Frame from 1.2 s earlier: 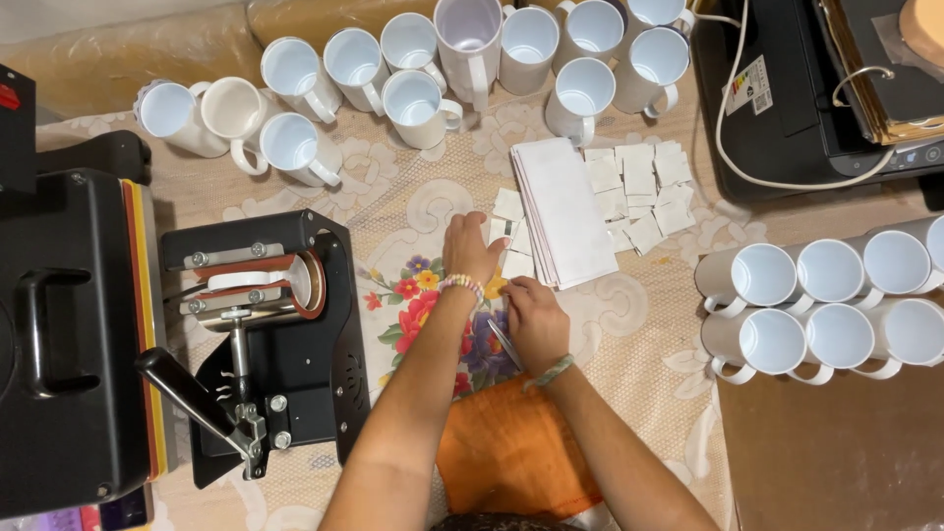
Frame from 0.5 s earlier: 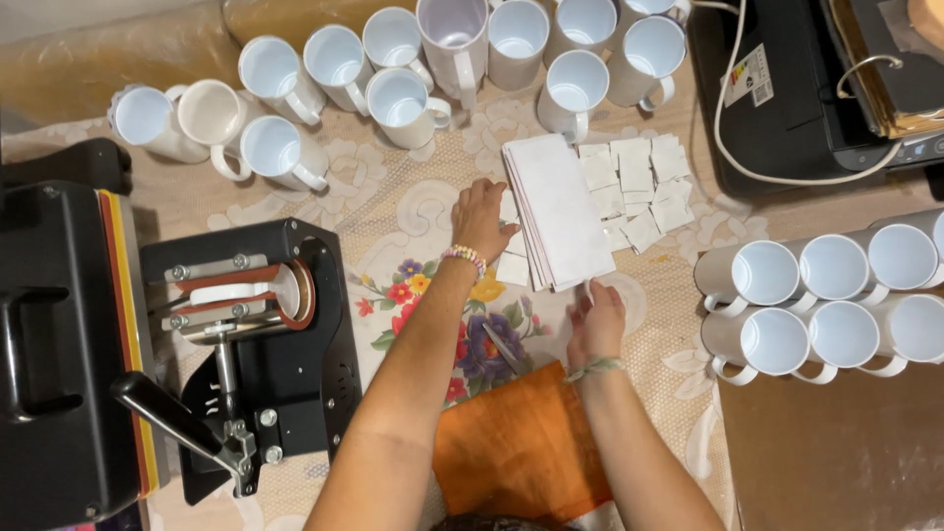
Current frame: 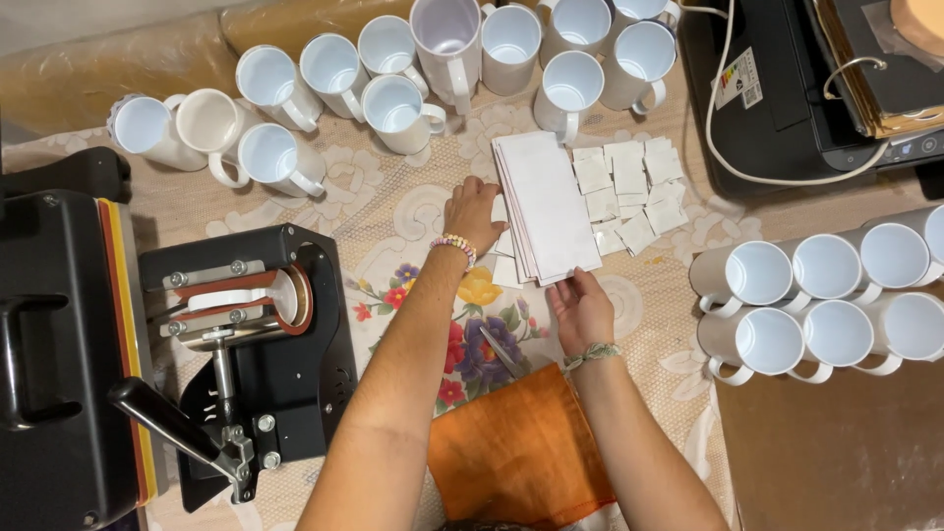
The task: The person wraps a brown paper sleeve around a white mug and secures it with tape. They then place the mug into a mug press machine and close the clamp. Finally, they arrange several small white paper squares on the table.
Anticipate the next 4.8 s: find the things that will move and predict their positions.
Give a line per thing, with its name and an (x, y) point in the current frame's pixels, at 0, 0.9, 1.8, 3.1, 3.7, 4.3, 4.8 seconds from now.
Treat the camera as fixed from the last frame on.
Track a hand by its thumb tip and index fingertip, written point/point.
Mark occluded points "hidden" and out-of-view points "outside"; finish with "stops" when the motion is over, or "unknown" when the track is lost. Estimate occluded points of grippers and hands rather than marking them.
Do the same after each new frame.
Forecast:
small white paper square with black mark: hidden (499, 226) (463, 245) (483, 265) (514, 269) (518, 270) (610, 216)
small white paper square: (506, 273) (490, 270) (461, 282) (516, 265) (647, 217) (653, 200) (653, 200)
small white paper square: (503, 245) (507, 244) (485, 255) (496, 270) (524, 279) (525, 282) (515, 270)
left hand: (506, 226)/(498, 193) (508, 252)/(495, 231) (478, 261)/(462, 246) (499, 279)/(487, 268) (530, 276)/(520, 270) (518, 276)/(519, 271) (513, 277)/(514, 272)
right hand: (577, 267)/(570, 266) (511, 283)/(515, 276) (475, 280)/(474, 281) (542, 263)/(547, 253) (655, 221)/(665, 223) (589, 239)/(594, 246) (627, 218)/(636, 212)

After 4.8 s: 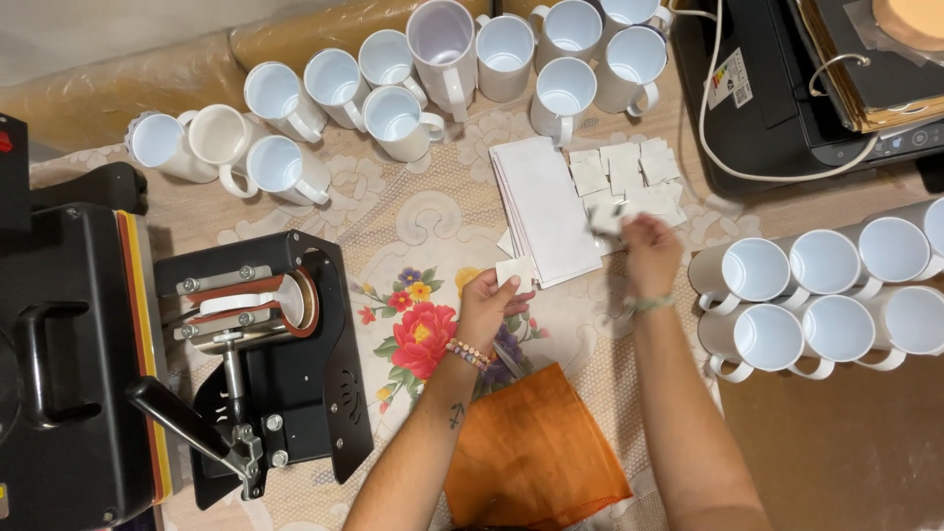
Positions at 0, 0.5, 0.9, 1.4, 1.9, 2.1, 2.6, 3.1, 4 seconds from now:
stack of long white paper sheets: (544, 211) (544, 211) (544, 211) (544, 211) (543, 212) (546, 210) (552, 203) (549, 190) (548, 201)
small white paper square with black mark: (609, 218) (642, 184) (627, 185) stops
small white paper square: (516, 273) (511, 274) (534, 279) (636, 205) (646, 206) stops
small white paper square: (506, 242) (506, 242) (506, 242) (506, 242) (504, 241) (507, 241) (501, 250) (530, 257) (516, 265)
left hand: (515, 281)/(516, 275) (509, 281)/(510, 275) (533, 286)/(531, 283) (496, 265)/(485, 248) (507, 256)/(499, 237) (507, 258)/(500, 237) (496, 261)/(491, 246) (530, 264)/(525, 246) (527, 279)/(517, 243)
right hand: (625, 220)/(635, 214) (643, 189)/(653, 180) (545, 281)/(552, 274) (621, 207)/(639, 189) (570, 272)/(561, 282) (566, 267)/(559, 278) (583, 240)/(582, 262) (585, 218)/(581, 240) (575, 240)/(573, 258)

